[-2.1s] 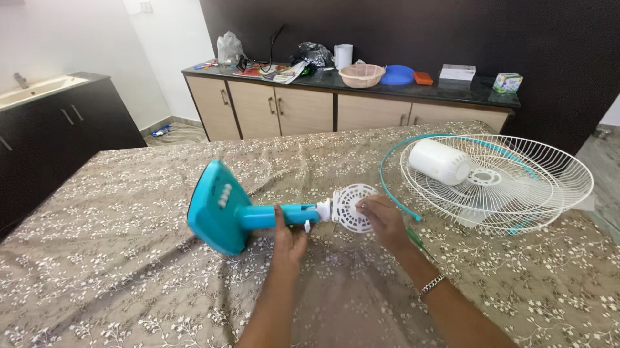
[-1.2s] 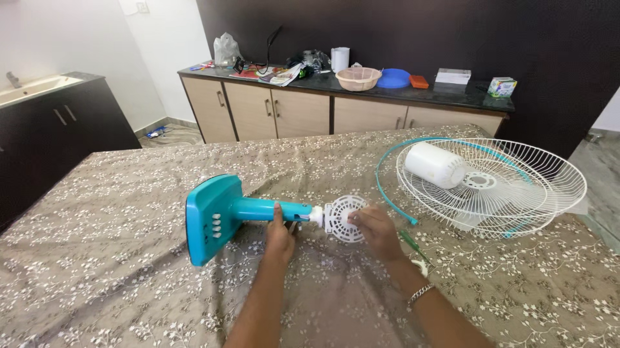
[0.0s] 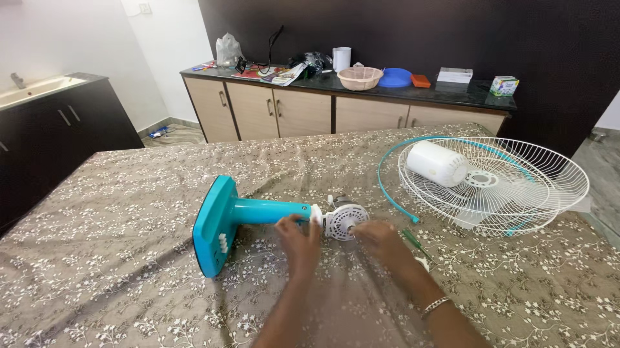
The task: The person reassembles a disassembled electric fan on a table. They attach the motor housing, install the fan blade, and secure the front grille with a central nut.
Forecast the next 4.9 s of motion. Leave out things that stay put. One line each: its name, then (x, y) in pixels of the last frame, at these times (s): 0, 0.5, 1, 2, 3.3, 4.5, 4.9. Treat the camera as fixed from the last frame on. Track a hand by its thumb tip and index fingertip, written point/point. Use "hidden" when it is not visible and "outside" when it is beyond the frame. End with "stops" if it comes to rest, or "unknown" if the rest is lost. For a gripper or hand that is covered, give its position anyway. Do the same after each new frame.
translucent fan blade: (494, 199) (494, 199) (494, 199) (494, 199) (539, 196) hidden (573, 131)
white wire fan grille: (487, 179) (487, 179) (491, 177) (483, 176) (494, 166) hidden (475, 188)
left hand: (314, 218)/(298, 217) (336, 226)/(328, 211) stops
right hand: (361, 239)/(354, 233) (430, 217)/(435, 215) (485, 221)/(510, 225) (558, 233)/(567, 226) (586, 184)/(587, 182) unknown

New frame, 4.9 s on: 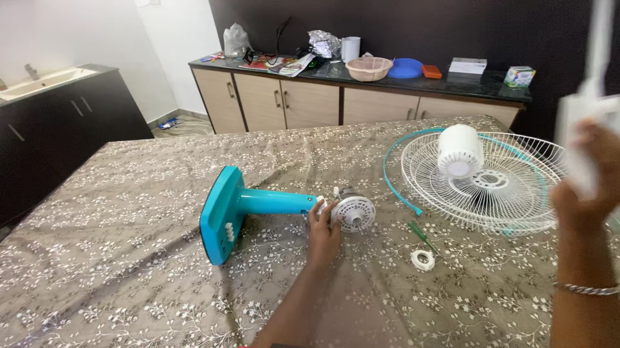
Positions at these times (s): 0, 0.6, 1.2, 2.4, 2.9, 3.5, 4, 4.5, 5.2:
white cylindrical motor housing: (460, 152) (460, 152) (460, 152) (460, 152) (460, 152) (460, 152) (450, 155) (457, 120) (436, 204)
translucent fan blade: (589, 121) (424, 195) (492, 179) (502, 191) (515, 191) (530, 189) stops
left hand: (338, 216)/(336, 202) (338, 217)/(335, 202) (338, 217)/(335, 203) (338, 217)/(336, 202) (335, 213)/(322, 203) (367, 211)/(362, 201) (356, 202)/(351, 192) (356, 209)/(349, 196) (375, 235)/(364, 182)
right hand: (578, 154)/(567, 137) (421, 214)/(411, 207) (495, 184)/(489, 175) (492, 201)/(484, 193) (455, 188)/(462, 184) (444, 181)/(484, 165) (440, 189)/(473, 163) (420, 192)/(459, 147) (460, 210)/(410, 206)

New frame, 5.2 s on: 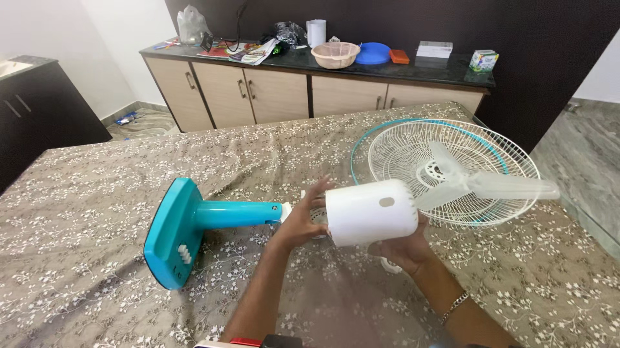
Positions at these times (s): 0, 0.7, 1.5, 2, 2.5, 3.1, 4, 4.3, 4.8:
teal fan stand with motor: (232, 214) (232, 214) (238, 205) (237, 206) (228, 202) (241, 184) (240, 192) (235, 201) (232, 197)
white cylindrical motor housing: (371, 213) (357, 209) (386, 221) (376, 226) (376, 231) (359, 219) (335, 234) (327, 239) (322, 243)
left hand: (339, 232)/(328, 178) (333, 203)/(345, 204) (283, 203)/(286, 209) (278, 192)/(293, 200) (269, 190)/(288, 194) (278, 193)/(301, 204) (279, 195)/(299, 196) (268, 205)/(296, 198) (264, 202)/(297, 196)
right hand: (421, 201)/(375, 199) (391, 199)/(368, 199) (403, 201)/(420, 198) (397, 204)/(397, 200) (404, 204)/(402, 201) (391, 202)/(383, 194) (367, 205)/(369, 199) (358, 204)/(355, 200) (350, 206)/(342, 205)

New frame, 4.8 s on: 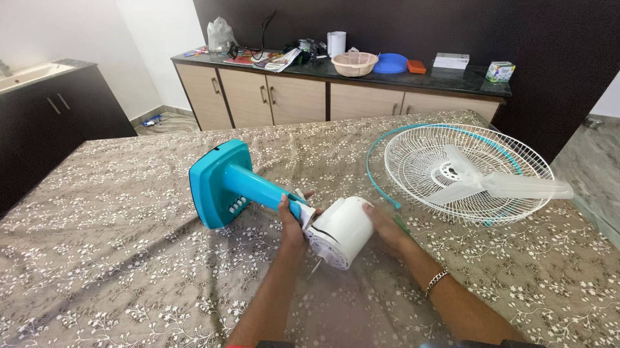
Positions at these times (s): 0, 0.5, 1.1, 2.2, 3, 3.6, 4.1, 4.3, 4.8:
teal fan stand with motor: (257, 189) (257, 173) (260, 175) (256, 191) (258, 194) (256, 203) (255, 207) (252, 212) (254, 207)
white cylindrical motor housing: (344, 229) (346, 219) (336, 224) (350, 214) (345, 216) (344, 220) (346, 222) stops
left hand: (282, 198)/(313, 194) (270, 173)/(307, 174) (277, 182)/(303, 184) (291, 180)/(300, 185) (324, 226)/(318, 178) (327, 219)/(325, 183) (327, 223)/(328, 189) stops
right hand: (365, 205)/(357, 205) (365, 197)/(342, 203) (363, 201)/(350, 213) (332, 232)/(357, 192) (337, 227)/(357, 188) (343, 226)/(360, 183) (340, 230)/(362, 184) (342, 231)/(361, 184) (342, 228)/(366, 185)

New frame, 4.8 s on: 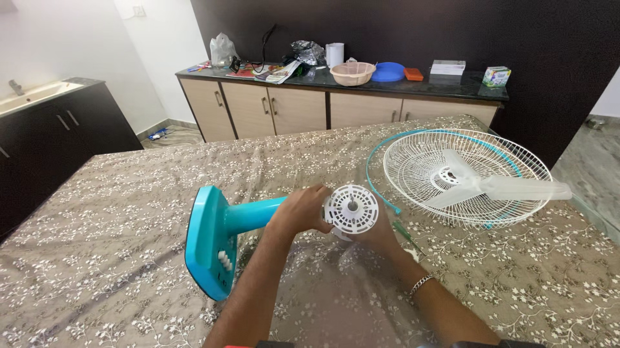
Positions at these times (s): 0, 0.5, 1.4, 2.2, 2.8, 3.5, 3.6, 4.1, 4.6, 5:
teal fan stand with motor: (255, 215) (252, 222) (254, 226) (244, 226) (244, 231) (231, 230) stops
white cylindrical motor housing: (347, 229) (346, 229) (351, 227) (344, 218) (338, 229) (328, 218) (327, 228) (326, 235) stops
left hand: (330, 229)/(328, 196) (330, 229)/(326, 195) (350, 245)/(336, 180) (334, 228)/(319, 172) (341, 226)/(321, 181) (329, 220)/(316, 187) (330, 223)/(317, 191) (334, 229)/(319, 195) (335, 230)/(321, 195) (339, 228)/(319, 189)
right hand: (342, 234)/(364, 191) (344, 231)/(361, 189) (340, 233)/(365, 191) (329, 232)/(347, 190) (333, 240)/(348, 206) (318, 233)/(335, 192) (319, 239)/(335, 201) (321, 249)/(345, 195) (324, 250)/(349, 198) (327, 249)/(352, 200)

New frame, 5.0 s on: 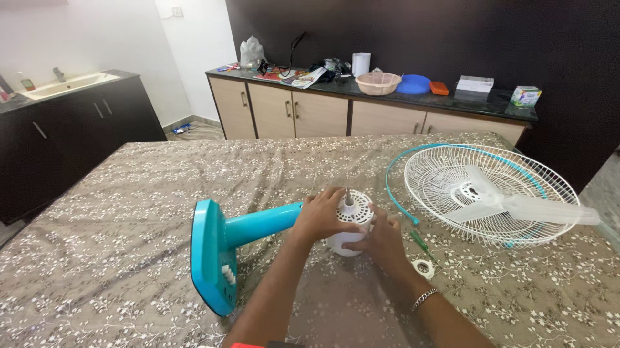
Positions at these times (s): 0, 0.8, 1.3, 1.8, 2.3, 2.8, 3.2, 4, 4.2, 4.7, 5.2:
teal fan stand with motor: (258, 224) (266, 209) (269, 198) (270, 200) (267, 203) (263, 206) (266, 205) (262, 232) stops
left hand: (361, 229)/(343, 189) (335, 213)/(315, 210) (337, 212)/(328, 199) (327, 200)/(329, 198) (333, 192)/(334, 196) (328, 195)/(319, 195) (306, 211)/(312, 221) (307, 241)/(307, 220) (314, 239)/(313, 199) (358, 229)/(348, 197) (363, 227)/(347, 187)

